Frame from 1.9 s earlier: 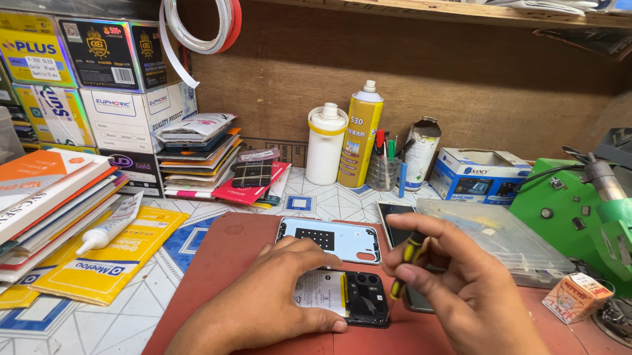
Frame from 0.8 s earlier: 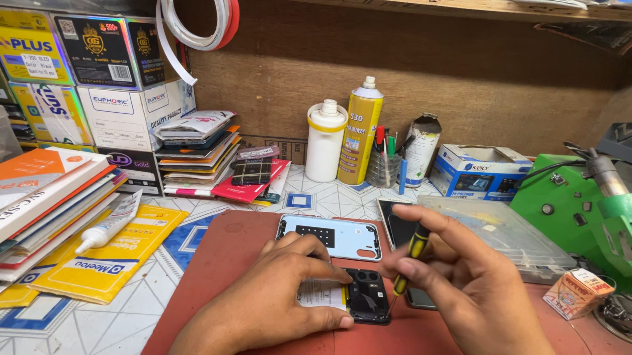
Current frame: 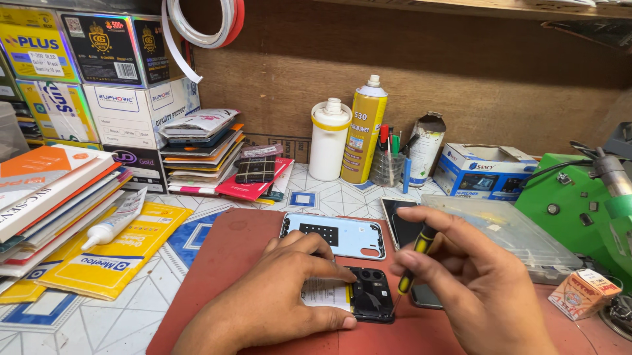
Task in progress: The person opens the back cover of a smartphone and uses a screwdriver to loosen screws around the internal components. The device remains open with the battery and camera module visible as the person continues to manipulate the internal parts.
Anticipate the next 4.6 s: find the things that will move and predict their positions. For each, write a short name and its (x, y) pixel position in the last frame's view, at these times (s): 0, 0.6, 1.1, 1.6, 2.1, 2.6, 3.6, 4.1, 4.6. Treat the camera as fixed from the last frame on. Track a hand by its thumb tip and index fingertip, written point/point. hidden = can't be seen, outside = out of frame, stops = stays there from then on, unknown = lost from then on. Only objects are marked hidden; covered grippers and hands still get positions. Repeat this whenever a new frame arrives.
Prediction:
left hand: (348, 328)/(348, 286) (347, 327)/(347, 287) (347, 330)/(347, 287) (346, 327)/(350, 287) (346, 326)/(348, 286) (347, 316)/(347, 284) (338, 302)/(345, 278) (336, 302)/(338, 276) (338, 302)/(340, 276)
right hand: (411, 259)/(406, 211) (401, 269)/(399, 213) (414, 262)/(405, 208) (402, 268)/(403, 213) (404, 270)/(407, 216) (408, 266)/(407, 213) (399, 264)/(405, 218) (404, 270)/(401, 212) (409, 261)/(408, 208)

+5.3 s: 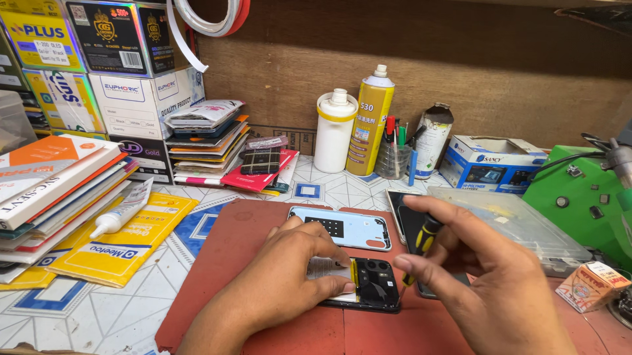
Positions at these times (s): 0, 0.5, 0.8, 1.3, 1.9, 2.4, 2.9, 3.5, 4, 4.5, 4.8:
right hand: (419, 269)/(419, 209) (418, 252)/(414, 199) (421, 259)/(416, 205) (421, 259)/(423, 209) (402, 259)/(412, 204) (425, 254)/(408, 199) (415, 253)/(422, 200) (421, 249)/(430, 199) (415, 252)/(422, 202) (415, 255)/(420, 203) (406, 261)/(412, 210)

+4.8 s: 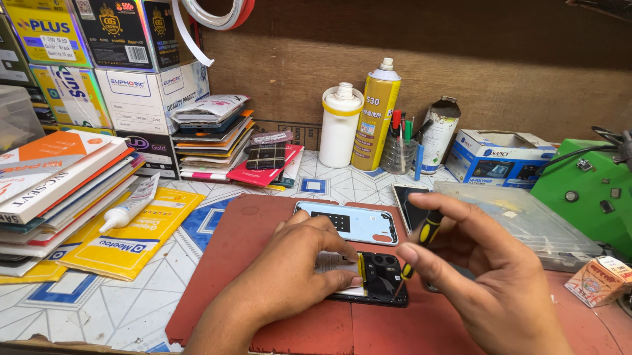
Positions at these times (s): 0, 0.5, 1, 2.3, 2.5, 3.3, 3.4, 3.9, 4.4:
left hand: (353, 284)/(354, 261) (354, 283)/(355, 260) (355, 285)/(355, 261) (340, 265)/(348, 259) (342, 264)/(350, 257) (345, 266)/(350, 259) (343, 268)/(350, 261) (346, 265)/(351, 259) (348, 271)/(350, 261)
right hand: (413, 255)/(419, 204) (402, 259)/(410, 199) (410, 253)/(403, 194) (405, 259)/(401, 191) (411, 263)/(412, 202) (412, 244)/(414, 199) (409, 247)/(416, 200) (415, 247)/(430, 189) (406, 240)/(421, 186)

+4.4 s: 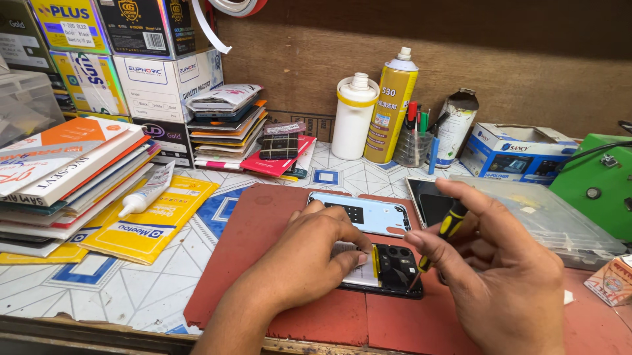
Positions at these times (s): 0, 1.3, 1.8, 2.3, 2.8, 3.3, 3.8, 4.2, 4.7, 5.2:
yellow and black screwdriver: (438, 242) (424, 237) (464, 215) (452, 214) (470, 213) (458, 220) (468, 224) (483, 221) (446, 239) (444, 240)
left hand: (362, 262)/(364, 253) (361, 262)/(365, 252) (361, 264)/(367, 254) (360, 263)/(366, 253) (375, 311)/(374, 242) (377, 304)/(372, 242) (378, 304)/(371, 238) (379, 299)/(371, 238) (379, 297)/(375, 240) (379, 298)/(375, 244)
right hand: (423, 232)/(440, 178) (428, 250)/(410, 220) (463, 221)/(459, 199) (442, 229)/(488, 171) (462, 215)/(519, 180) (446, 227)/(500, 174) (458, 221)/(510, 191) (469, 215)/(524, 177) (434, 230)/(470, 185) (433, 232)/(469, 187)

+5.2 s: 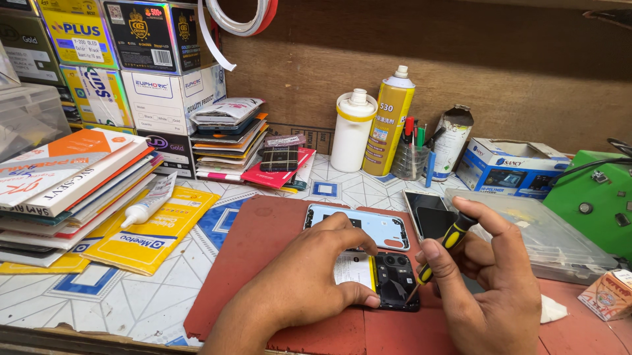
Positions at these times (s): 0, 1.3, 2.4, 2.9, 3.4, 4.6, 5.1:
yellow and black screwdriver: (439, 254) (428, 248) (438, 258) (442, 254) (435, 256) (448, 256) (444, 254)
left hand: (377, 310)/(373, 257) (373, 305)/(372, 260) (308, 221)/(317, 215) (313, 231)/(315, 228) (321, 246)/(317, 238) (345, 278)/(343, 239) (314, 251)/(327, 227)
right hand: (429, 246)/(463, 203) (424, 255)/(425, 245) (436, 268)/(450, 204) (434, 252)/(446, 206) (422, 258)/(431, 206) (451, 258)/(453, 197) (435, 252)/(446, 205)

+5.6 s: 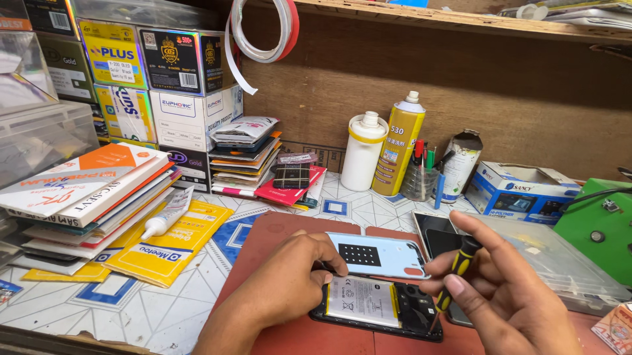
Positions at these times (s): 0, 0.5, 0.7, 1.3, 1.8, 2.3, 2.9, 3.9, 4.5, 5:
yellow and black screwdriver: (453, 279) (457, 282) (457, 280) (368, 278) (425, 262) (481, 275) (479, 277) (471, 283) (467, 283) (466, 281)
left hand: (327, 280)/(339, 277) (327, 283)/(339, 287) (326, 281)/(342, 280) (330, 280)/(342, 275) (360, 294)/(356, 290) (337, 262)/(342, 260) (337, 273)/(348, 265) (336, 272)/(350, 260) (342, 269)/(349, 258) (340, 266)/(348, 255)
right hand: (450, 283)/(456, 222) (457, 284)/(465, 233) (459, 285)/(474, 222) (362, 277)/(398, 225) (421, 260)/(465, 228) (477, 264)/(513, 217) (468, 271)/(492, 225) (474, 289)/(472, 230) (457, 287)/(462, 240) (457, 287)/(455, 234)

